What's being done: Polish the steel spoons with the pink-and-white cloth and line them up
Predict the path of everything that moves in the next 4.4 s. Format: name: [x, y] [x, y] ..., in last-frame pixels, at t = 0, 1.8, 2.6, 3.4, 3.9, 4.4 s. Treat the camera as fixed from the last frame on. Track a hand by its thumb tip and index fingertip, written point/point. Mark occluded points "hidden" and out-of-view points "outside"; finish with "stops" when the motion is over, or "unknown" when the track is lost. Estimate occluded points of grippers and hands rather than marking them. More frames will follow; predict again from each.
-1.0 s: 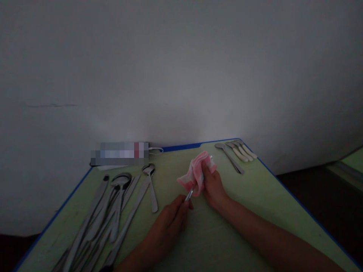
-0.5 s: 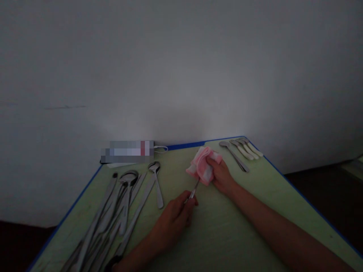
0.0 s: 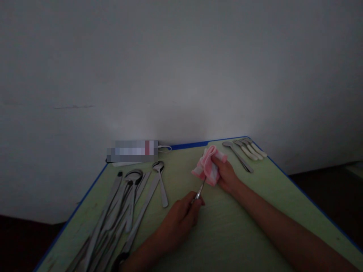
pink-and-white cloth: [209, 165] [219, 164] [208, 169] [206, 168] [207, 170] [205, 173]
long steel spoon: [201, 187] [204, 188] [201, 191] [197, 181] [199, 183] [200, 187]
left hand: [200, 200]/[203, 209] [205, 204]/[197, 218] [204, 202]/[199, 215] [195, 190]/[193, 204] [196, 191]/[193, 208] [201, 198]/[199, 214]
right hand: [212, 156]/[209, 155] [233, 149]/[213, 158] [211, 156]/[206, 161] [214, 154]/[206, 159] [213, 157]/[207, 161] [209, 159]/[205, 161]

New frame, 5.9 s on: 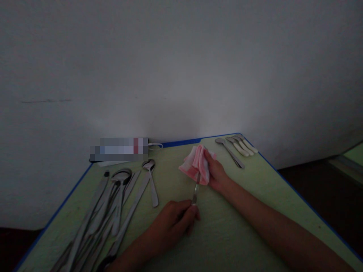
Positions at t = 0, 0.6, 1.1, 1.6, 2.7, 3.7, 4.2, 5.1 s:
pink-and-white cloth: [196, 164] [195, 167] [197, 169] [203, 170] [199, 170] [196, 173] stops
long steel spoon: [196, 190] [194, 192] [193, 195] [197, 199] [198, 204] [200, 210] [199, 212] [195, 207]
left hand: [197, 209]/[197, 224] [198, 206]/[200, 208] [196, 206]/[196, 212] [194, 216]/[194, 218] [197, 223]/[194, 229] [203, 221]/[194, 234] [201, 222]/[193, 232] [197, 211]/[192, 223]
right hand: [205, 150]/[198, 154] [202, 153]/[196, 157] [198, 158]/[197, 161] [202, 156]/[202, 161] [201, 154]/[198, 162] [198, 157]/[195, 165] [193, 164]/[190, 167] [197, 162]/[194, 166]

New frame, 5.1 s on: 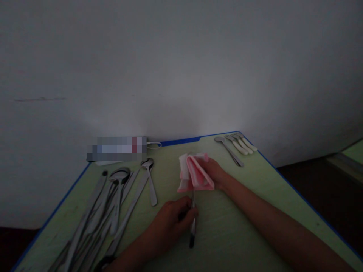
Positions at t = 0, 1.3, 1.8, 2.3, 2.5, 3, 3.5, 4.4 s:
pink-and-white cloth: [195, 173] [194, 172] [199, 161] [193, 174] [189, 175] [198, 164] [199, 158] [188, 171]
long steel spoon: [193, 206] [189, 195] [188, 188] [185, 183] [184, 182] [185, 184] [173, 177] [194, 169]
left hand: [195, 210]/[190, 221] [193, 200]/[194, 210] [186, 194]/[190, 198] [185, 192]/[192, 190] [184, 189]/[189, 185] [183, 190]/[185, 198] [170, 183]/[175, 190] [188, 198]/[192, 196]
right hand: [196, 160]/[193, 164] [197, 160]/[193, 162] [206, 147]/[199, 149] [190, 163]/[188, 168] [190, 161]/[186, 167] [201, 149]/[197, 155] [208, 147]/[201, 149] [197, 150]/[193, 158]

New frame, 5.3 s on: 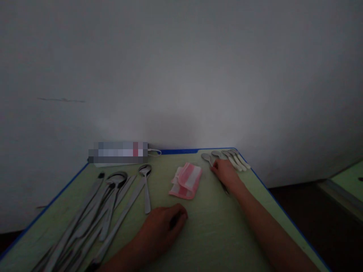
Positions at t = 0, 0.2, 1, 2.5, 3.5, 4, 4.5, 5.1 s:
pink-and-white cloth: [186, 181] [186, 181] [186, 181] [182, 185] [181, 185] [181, 184] [193, 166] [194, 165]
round-bowled steel spoon: [112, 203] [112, 203] [112, 203] [110, 206] [145, 193] [150, 192] [172, 185] [169, 184]
left hand: [185, 216]/[184, 223] [184, 216]/[185, 223] [185, 217]/[186, 224] [119, 195]/[108, 200] [149, 199]/[149, 201] [149, 197]/[149, 195] [171, 193]/[176, 188] [171, 192]/[175, 187]
right hand: [212, 168]/[214, 168] [213, 167]/[214, 166] [215, 167]/[218, 170] [189, 179]/[190, 178] [189, 179]/[190, 178] [188, 179]/[190, 178] [190, 174]/[193, 170] [197, 169]/[196, 165]

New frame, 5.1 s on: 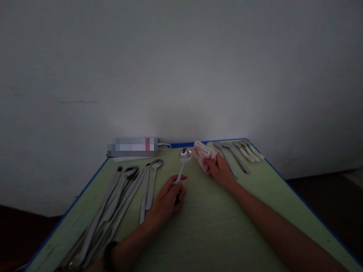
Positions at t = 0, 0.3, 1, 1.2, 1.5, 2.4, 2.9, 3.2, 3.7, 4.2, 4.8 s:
pink-and-white cloth: [204, 156] [205, 157] [199, 166] [192, 167] [191, 174] [193, 174] [195, 169] [195, 171] [196, 169] [198, 173] [195, 177]
round-bowled steel spoon: [180, 175] [181, 175] [178, 174] [175, 173] [175, 172] [180, 179] [178, 176] [176, 174] [169, 170] [163, 171] [183, 176]
left hand: [182, 182]/[186, 177] [183, 183]/[187, 177] [182, 181]/[185, 177] [179, 180]/[182, 176] [179, 180]/[182, 176] [185, 184]/[188, 192] [183, 180]/[185, 176] [182, 180]/[184, 175] [173, 175]/[174, 170] [168, 174]/[169, 167] [184, 182]/[189, 182]
right hand: [207, 160]/[206, 156] [209, 159]/[207, 156] [201, 165]/[199, 162] [199, 169]/[197, 163] [198, 172]/[196, 167] [194, 178]/[195, 170] [211, 159]/[210, 155] [211, 164]/[208, 151] [195, 178]/[193, 175] [196, 175]/[195, 174] [204, 166]/[208, 148]

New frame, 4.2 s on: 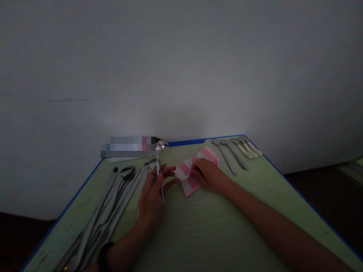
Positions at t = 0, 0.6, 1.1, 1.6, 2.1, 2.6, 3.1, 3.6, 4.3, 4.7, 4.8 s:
pink-and-white cloth: [196, 171] [193, 175] [191, 175] [202, 158] [201, 166] [196, 171] [199, 168] stops
round-bowled steel spoon: [159, 171] [180, 175] [183, 178] [185, 179] [184, 179] [186, 185] stops
left hand: [164, 174]/[166, 167] [182, 181]/[187, 180] [184, 184]/[189, 189] [185, 184]/[190, 190] [186, 184]/[190, 190] [190, 188]/[190, 204] [147, 164]/[143, 158] [146, 167]/[143, 165] [145, 166]/[143, 165] [177, 181]/[176, 176] [184, 188]/[183, 183]
right hand: [194, 173]/[193, 173] [201, 164]/[205, 145] [200, 166]/[204, 149] [211, 151]/[207, 149] [201, 163]/[196, 158] [199, 163]/[197, 169] [202, 158]/[199, 164] [201, 159]/[199, 165] [200, 159]/[199, 166] [201, 158]/[199, 162] [201, 158]/[200, 162]

